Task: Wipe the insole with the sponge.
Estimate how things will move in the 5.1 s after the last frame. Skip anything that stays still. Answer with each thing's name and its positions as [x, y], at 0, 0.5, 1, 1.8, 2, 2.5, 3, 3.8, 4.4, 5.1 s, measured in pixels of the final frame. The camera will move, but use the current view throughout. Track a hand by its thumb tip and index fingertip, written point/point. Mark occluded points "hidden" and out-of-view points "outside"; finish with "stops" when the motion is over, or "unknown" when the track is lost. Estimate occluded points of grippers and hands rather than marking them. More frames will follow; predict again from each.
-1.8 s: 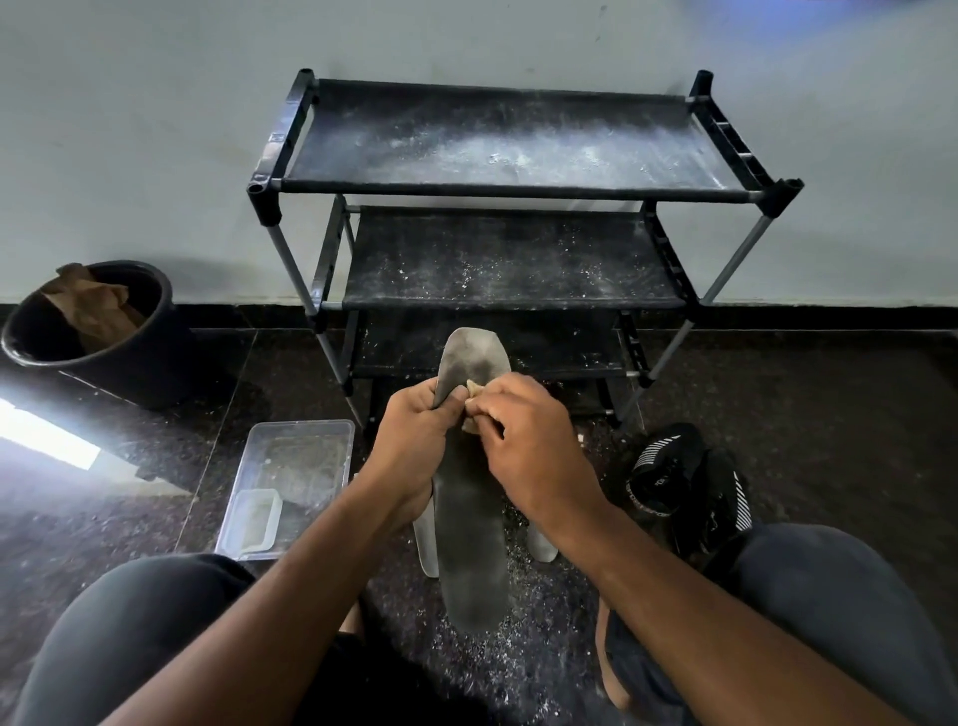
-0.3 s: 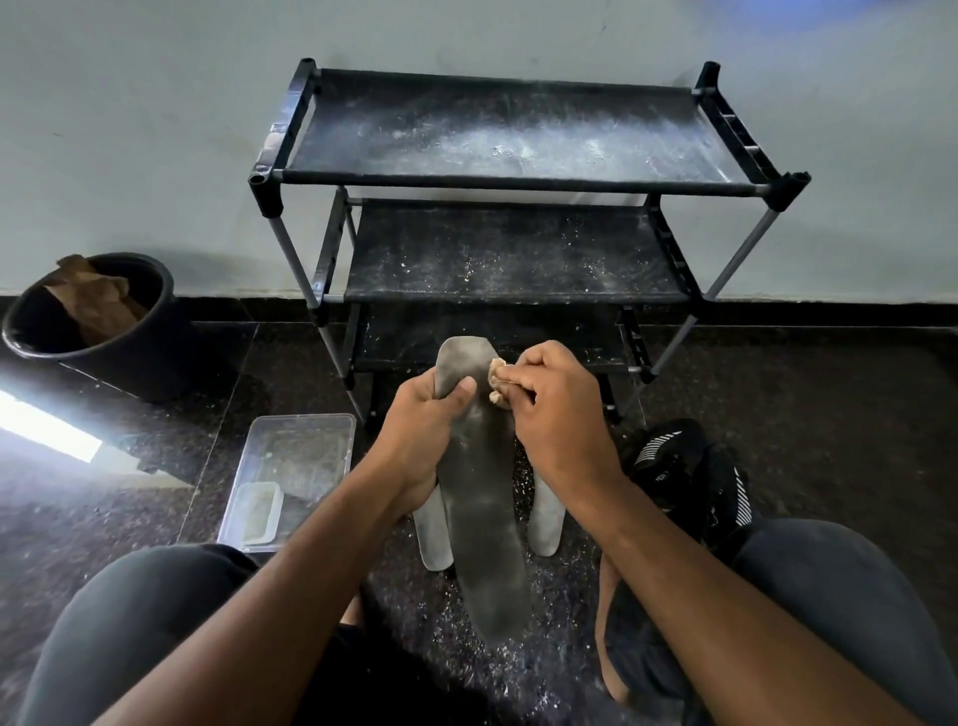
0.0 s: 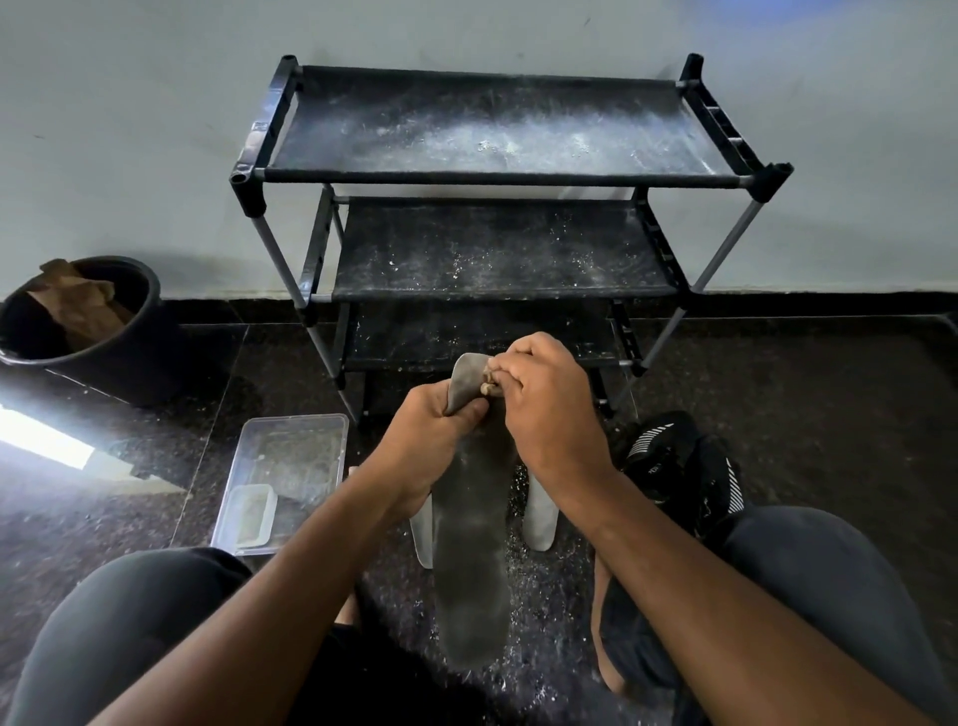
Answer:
dark gray insole: [473, 506] [468, 512] [465, 525] [462, 514] [463, 516] [471, 508] [472, 520] [466, 499] [473, 479] [461, 465]
small beige sponge: [489, 380] [486, 376] [461, 390] [453, 380] [469, 373] [490, 366] [464, 372] [478, 384] [481, 383] [425, 433]
left hand: [482, 406]/[502, 408] [481, 409]/[504, 409] [475, 428]/[499, 418] [461, 425]/[491, 422] [479, 427]/[508, 416] [484, 412]/[509, 401] [478, 421]/[502, 414] [468, 388]/[487, 399] [453, 376]/[477, 382] [438, 366]/[471, 374]
right hand: [502, 373]/[497, 381] [494, 376]/[489, 383] [474, 390]/[458, 383] [459, 374]/[455, 384] [479, 367]/[474, 375] [504, 375]/[493, 366] [475, 375]/[470, 367] [487, 381]/[482, 384] [495, 379]/[481, 383] [439, 424]/[425, 432]

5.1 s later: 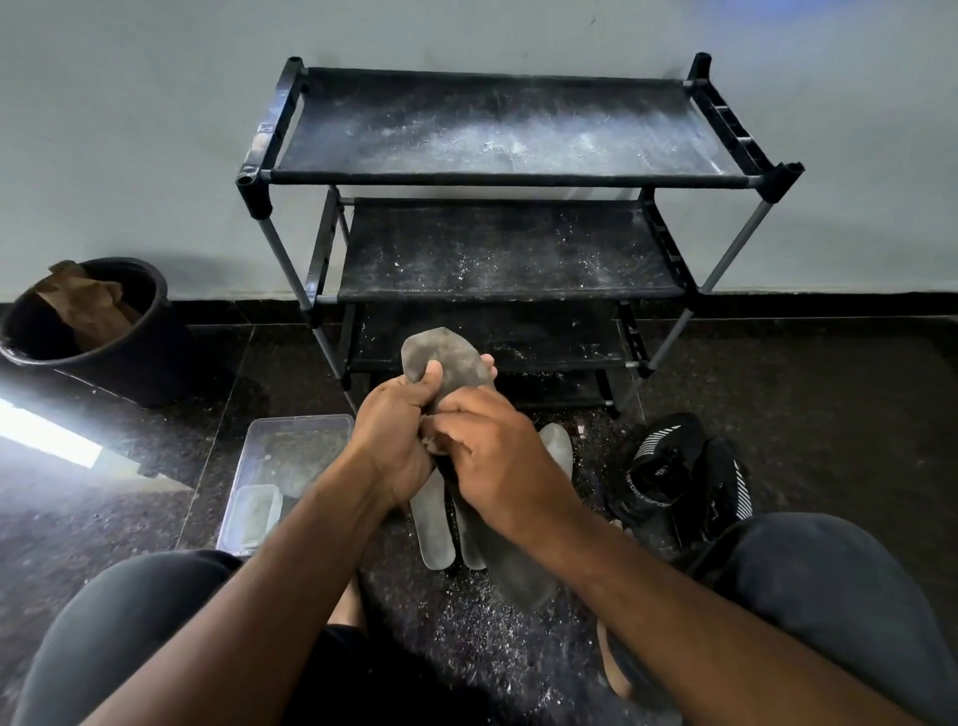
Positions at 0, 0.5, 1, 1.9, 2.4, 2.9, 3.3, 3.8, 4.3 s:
dark gray insole: [467, 467] [463, 465] [466, 487] [476, 500] [484, 523] [480, 521] [480, 512] stops
small beige sponge: [431, 436] [435, 396] [426, 421] [439, 426] [459, 380] [475, 360] [507, 342] [513, 338] [484, 369]
left hand: [445, 368]/[477, 376] [428, 362]/[464, 364] [383, 337]/[471, 341] [397, 350]/[485, 352] [433, 358]/[518, 381] [429, 353]/[509, 371] [428, 349]/[518, 393] [422, 346]/[514, 394] [429, 344]/[506, 401]
right hand: [445, 426]/[431, 434] [457, 398]/[448, 389] [441, 423]/[427, 421] [468, 447]/[486, 432] [503, 382]/[495, 380] [482, 383]/[474, 369] [517, 347]/[508, 350] [522, 345]/[514, 343] [498, 387]/[484, 382]

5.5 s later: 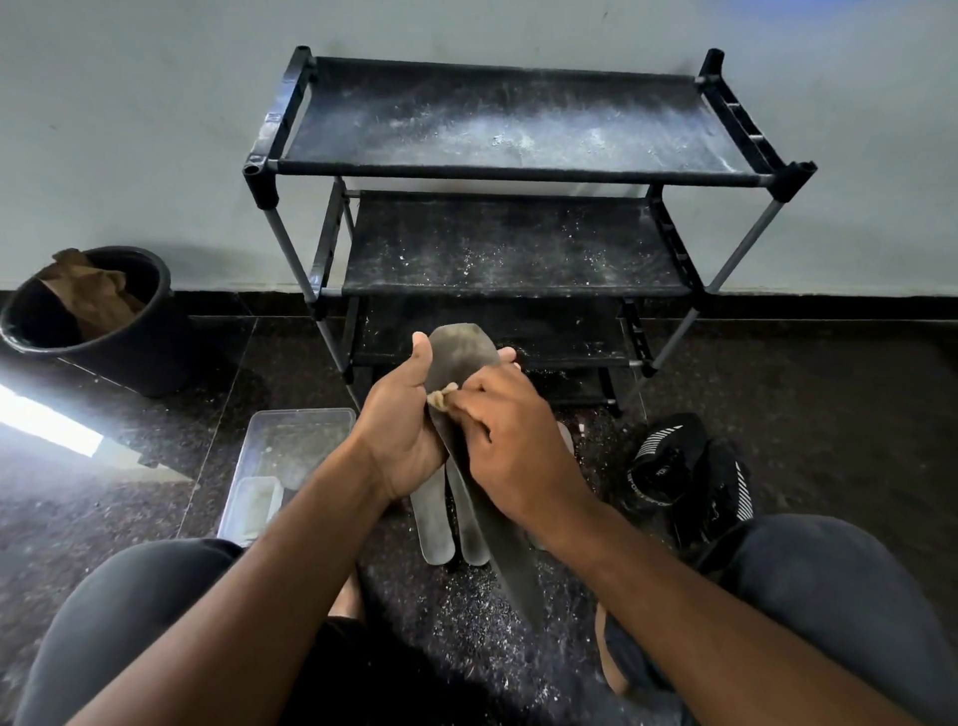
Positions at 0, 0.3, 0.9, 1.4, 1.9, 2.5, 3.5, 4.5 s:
dark gray insole: [470, 479] [479, 484] [476, 453] [471, 458] [509, 483] [507, 493] stops
light gray insole: [566, 442] [566, 442] [566, 442] [566, 442] [566, 442] [566, 442] [547, 414] [540, 406]
small beige sponge: [440, 398] [449, 381] [520, 409] [518, 453] hidden hidden hidden [582, 403]
left hand: [427, 337]/[504, 367] [432, 336]/[506, 368] [395, 347]/[472, 362] [385, 349]/[444, 357] [465, 468]/[473, 467] [491, 484]/[495, 479] [501, 470]/[512, 465] [450, 298]/[510, 323]
right hand: [461, 397]/[450, 403] [465, 392]/[456, 384] [520, 369]/[517, 400] [477, 425]/[489, 438] [515, 468]/[530, 477] [518, 487]/[525, 495] [574, 490]/[574, 491] [555, 372]/[557, 377]

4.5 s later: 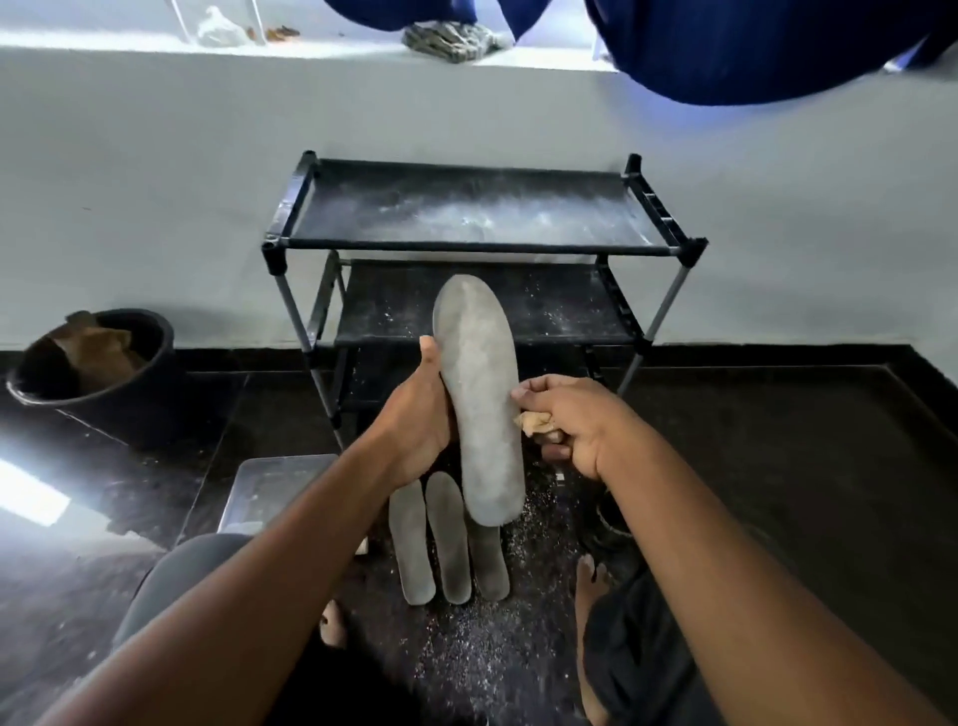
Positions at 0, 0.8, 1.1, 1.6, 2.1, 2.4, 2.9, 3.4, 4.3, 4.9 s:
light gray insole: [481, 397] [474, 348] [454, 342] [444, 344] [468, 340] [452, 330] [453, 337] [489, 347] [488, 349] [469, 353]
small beige sponge: [534, 424] [515, 395] [505, 393] [470, 380] [459, 394] [446, 387] [439, 403] [465, 396] [466, 391] [440, 418]
left hand: [426, 341]/[476, 362] [437, 342]/[500, 371] [418, 334]/[484, 362] [433, 350]/[479, 358] [434, 348]/[488, 370] [425, 338]/[493, 366] [424, 347]/[484, 368] [448, 355]/[505, 376] [454, 365]/[504, 383] [439, 359]/[494, 378]
right hand: [512, 399]/[514, 403] [507, 360]/[506, 367] [503, 368]/[501, 380] [475, 384]/[487, 358] [456, 387]/[472, 377] [453, 388]/[452, 373] [449, 402]/[443, 394] [470, 390]/[472, 377] [483, 386]/[471, 374] [452, 413]/[443, 406]

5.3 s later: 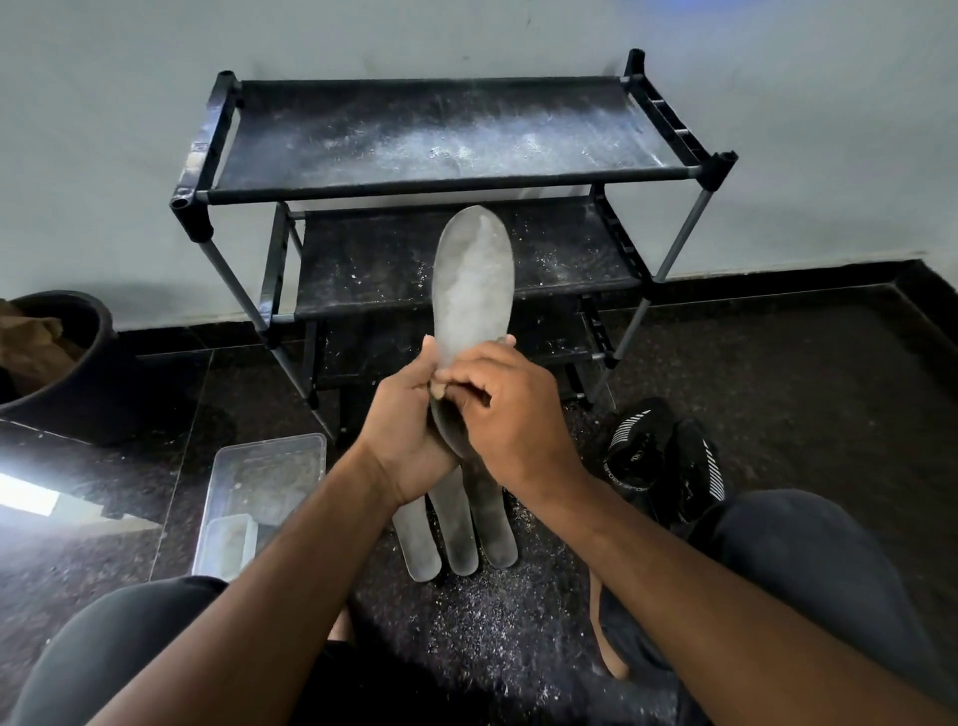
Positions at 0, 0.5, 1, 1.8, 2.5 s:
light gray insole: [472, 326] [464, 333] [450, 336] [447, 327] [458, 330]
small beige sponge: [439, 388] [427, 403] [414, 421] [439, 400] [422, 410]
left hand: [435, 343]/[498, 362] [433, 341]/[496, 360] [424, 338]/[489, 352] [416, 334]/[489, 341] [428, 335]/[497, 349]
right hand: [453, 377]/[442, 374] [441, 391]/[427, 387] [427, 408]/[414, 409] [448, 393]/[437, 397] [440, 391]/[424, 392]

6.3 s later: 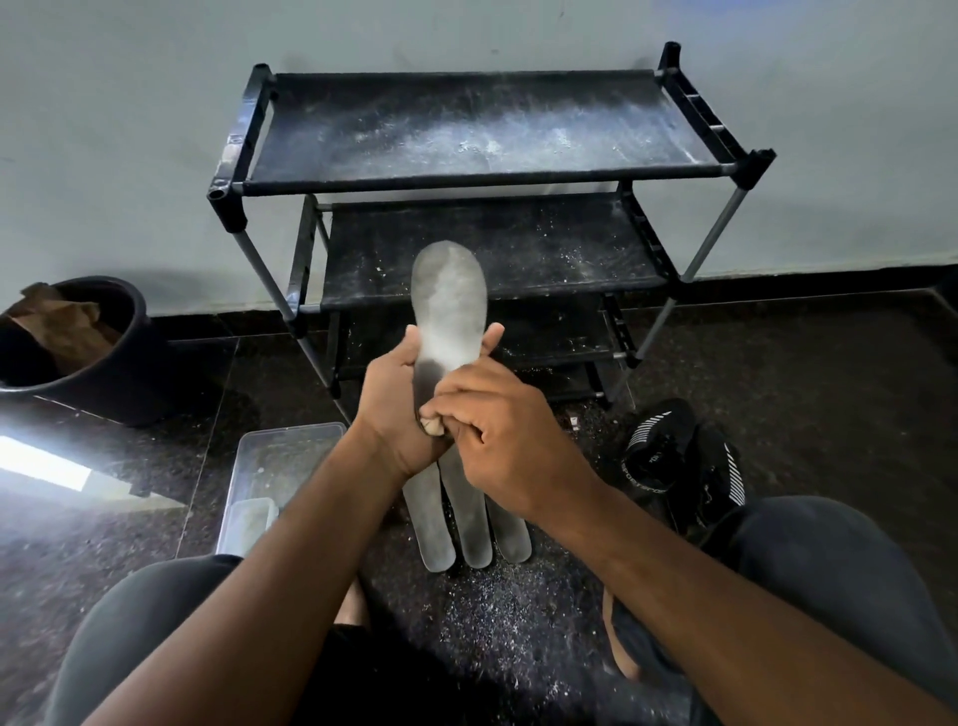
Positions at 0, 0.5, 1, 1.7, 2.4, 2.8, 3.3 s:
light gray insole: hidden [435, 310] [471, 296] [460, 311] [459, 325] [461, 326] [446, 321]
small beige sponge: [433, 424] [466, 395] [472, 371] [453, 386] [471, 372] [490, 358] [455, 395]
right hand: [460, 411]/[438, 413] [485, 383]/[468, 388] [482, 372]/[477, 366] [460, 387]/[454, 389] [485, 379]/[475, 373] [497, 366]/[489, 356] [472, 389]/[461, 395]

